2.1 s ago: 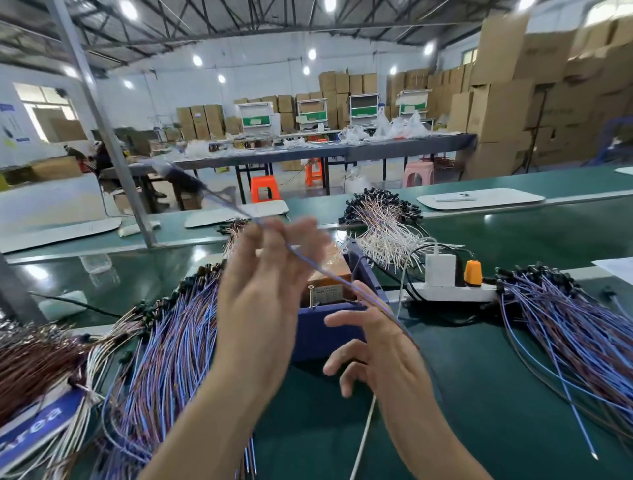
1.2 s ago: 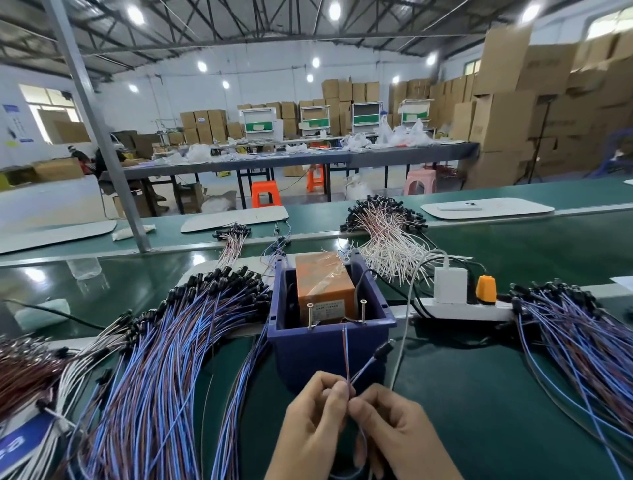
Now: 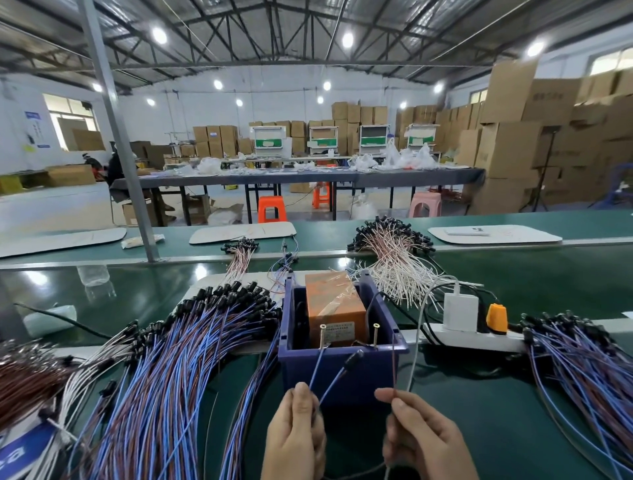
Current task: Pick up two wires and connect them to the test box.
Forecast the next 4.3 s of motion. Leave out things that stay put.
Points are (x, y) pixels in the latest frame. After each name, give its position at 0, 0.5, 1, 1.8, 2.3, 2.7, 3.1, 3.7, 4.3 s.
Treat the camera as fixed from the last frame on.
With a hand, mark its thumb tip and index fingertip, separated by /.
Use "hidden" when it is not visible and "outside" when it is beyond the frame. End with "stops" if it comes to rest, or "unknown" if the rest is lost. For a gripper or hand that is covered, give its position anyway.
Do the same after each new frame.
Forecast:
left hand: (306, 381)/(316, 414) (298, 385)/(314, 418) (298, 389)/(310, 427) (299, 389)/(314, 419) stops
right hand: (387, 405)/(370, 403) (386, 403)/(369, 396) (389, 397)/(378, 391) (385, 396)/(372, 393) stops

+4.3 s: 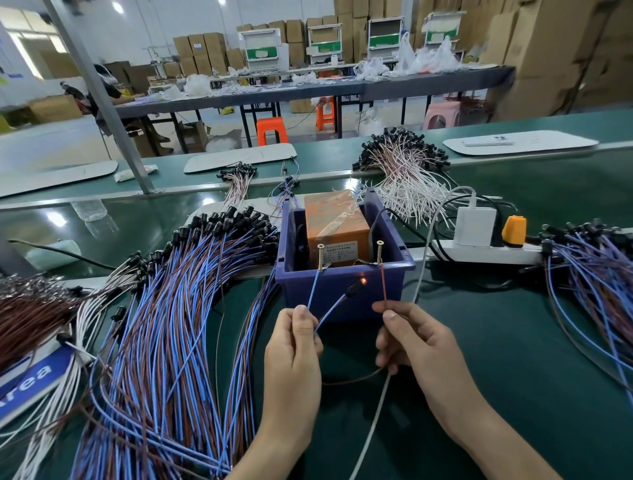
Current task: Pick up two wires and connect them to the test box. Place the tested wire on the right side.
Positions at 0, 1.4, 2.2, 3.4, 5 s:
blue and brown wire pair with small bulb: (320, 323) (459, 367) outside hidden hidden
left hand: (301, 307)/(316, 339) (461, 300)/(502, 309) outside (390, 326)/(417, 333) (206, 241)/(196, 243)
right hand: (385, 315)/(371, 310) (459, 337)/(445, 326) outside (429, 333)/(414, 334) (369, 304)/(350, 303)

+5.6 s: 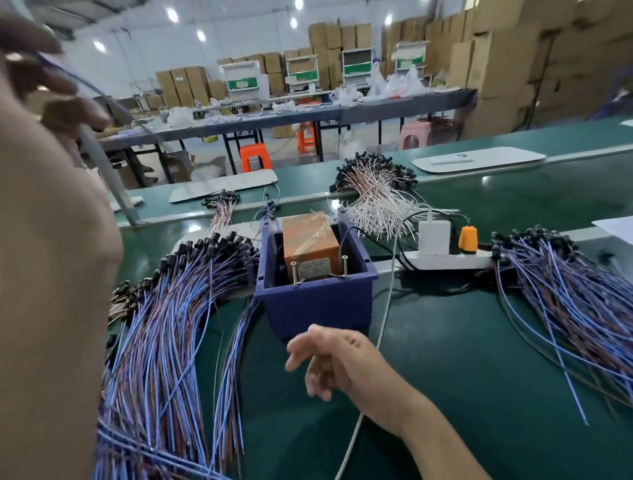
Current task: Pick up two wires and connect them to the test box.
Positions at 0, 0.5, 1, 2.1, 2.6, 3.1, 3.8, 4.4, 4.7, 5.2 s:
blue and brown wire pair with small bulb: hidden (317, 338) (302, 333) (308, 394) (305, 400) (307, 386) (287, 416) (292, 412) (295, 413) (298, 415)
right hand: (307, 326)/(284, 346) (318, 325)/(295, 296) (347, 310)/(332, 289) (297, 343)/(287, 355) (293, 353)/(291, 360) (310, 337)/(302, 339) (366, 297)/(360, 327) (376, 302)/(374, 330) stops

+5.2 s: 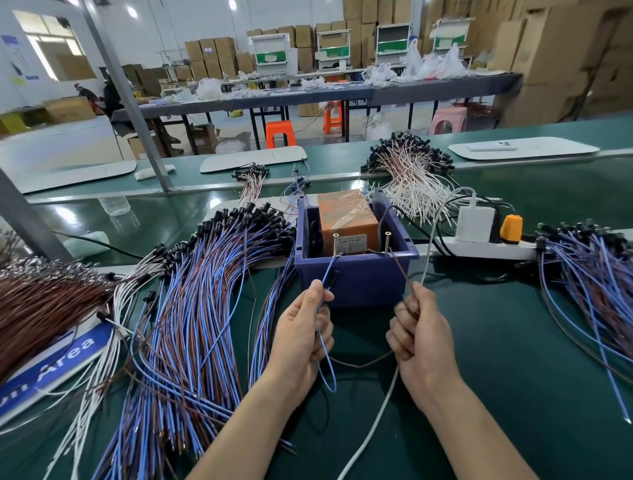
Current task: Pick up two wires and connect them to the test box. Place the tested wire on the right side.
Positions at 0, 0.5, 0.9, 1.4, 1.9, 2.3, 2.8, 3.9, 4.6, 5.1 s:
blue and brown wire pair with small bulb: (333, 381) (333, 383) (333, 383) (334, 384) (360, 383) (355, 384) (400, 327) (632, 292) (621, 265) (614, 296)
left hand: (321, 282)/(335, 299) (321, 282)/(334, 299) (322, 283)/(334, 299) (322, 283)/(334, 300) (350, 304)/(365, 311) (334, 297)/(352, 291) (325, 306)/(354, 287) (563, 251)/(622, 247) (582, 207)/(615, 215) (555, 216)/(591, 238)
right hand: (413, 283)/(414, 310) (412, 284)/(413, 312) (412, 285)/(414, 313) (411, 284)/(413, 314) (370, 300)/(360, 313) (357, 298)/(342, 327) (490, 292)/(461, 291) outside (512, 336)/(495, 325) (495, 332)/(475, 319)

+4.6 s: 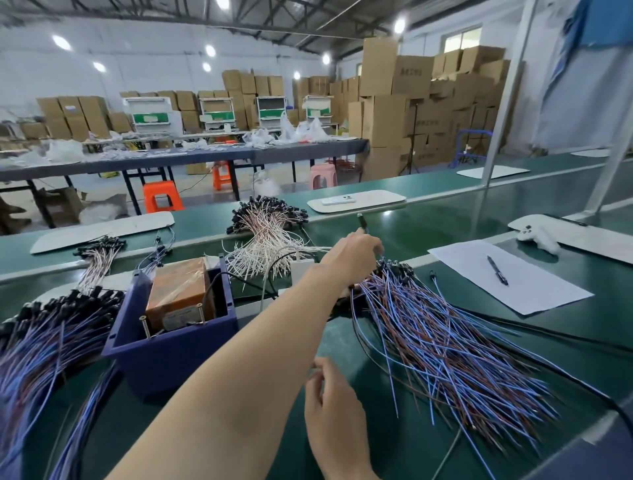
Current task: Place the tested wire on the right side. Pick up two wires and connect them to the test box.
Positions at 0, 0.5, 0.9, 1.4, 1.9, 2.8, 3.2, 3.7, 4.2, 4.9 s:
blue and brown wire pair with small bulb: (388, 292) (379, 319) hidden hidden hidden hidden hidden hidden hidden hidden
blue and brown wire pair with small bulb: hidden hidden hidden hidden hidden hidden hidden outside (143, 408) (206, 393)
left hand: (356, 254)/(379, 256) (334, 265)/(360, 278) (134, 322)/(168, 333) (48, 374)/(41, 377) (22, 345)/(43, 353) (98, 373)/(91, 390) (78, 368)/(85, 380) outside/(6, 328) (195, 375)/(219, 358) (121, 429)/(147, 416)
right hand: (312, 373)/(299, 367) (304, 372)/(292, 364) (240, 410)/(233, 399) (203, 398)/(193, 393) (209, 391)/(201, 386) (216, 393)/(207, 388) (212, 395)/(204, 391) (208, 396)/(201, 390) (187, 411)/(192, 387) (280, 354)/(265, 347)

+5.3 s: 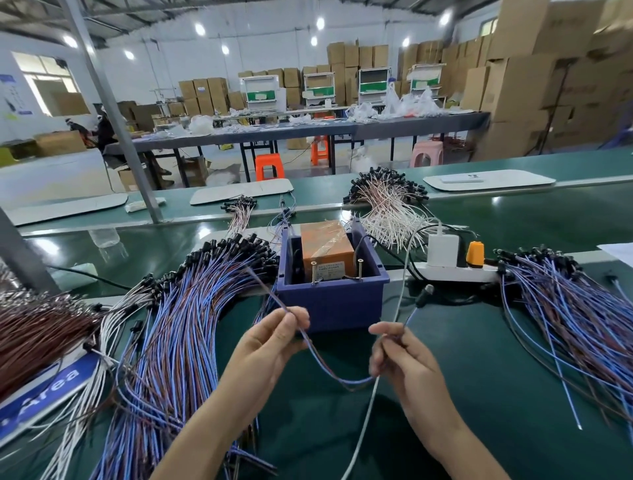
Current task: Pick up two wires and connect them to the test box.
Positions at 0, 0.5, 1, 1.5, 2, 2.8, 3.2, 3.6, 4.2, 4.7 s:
blue and brown wire pair with small bulb: (339, 380) (353, 392) (355, 386) (353, 380) (351, 372) (354, 374) (353, 375) (353, 376) (352, 377) (349, 381)
left hand: (291, 320)/(310, 316) (343, 336)/(346, 333) (341, 332)/(343, 334) (311, 322)/(308, 353) (298, 309)/(308, 332) (300, 311)/(307, 335) (301, 312)/(307, 334) (302, 312)/(308, 335) (303, 313)/(308, 338) (309, 316)/(307, 345)
right hand: (384, 340)/(367, 334) (354, 320)/(339, 325) (363, 318)/(358, 324) (385, 305)/(376, 310) (384, 308)/(393, 325) (381, 306)/(383, 315) (379, 306)/(383, 317) (377, 306)/(379, 317) (378, 305)/(378, 317) (379, 310)/(368, 314)

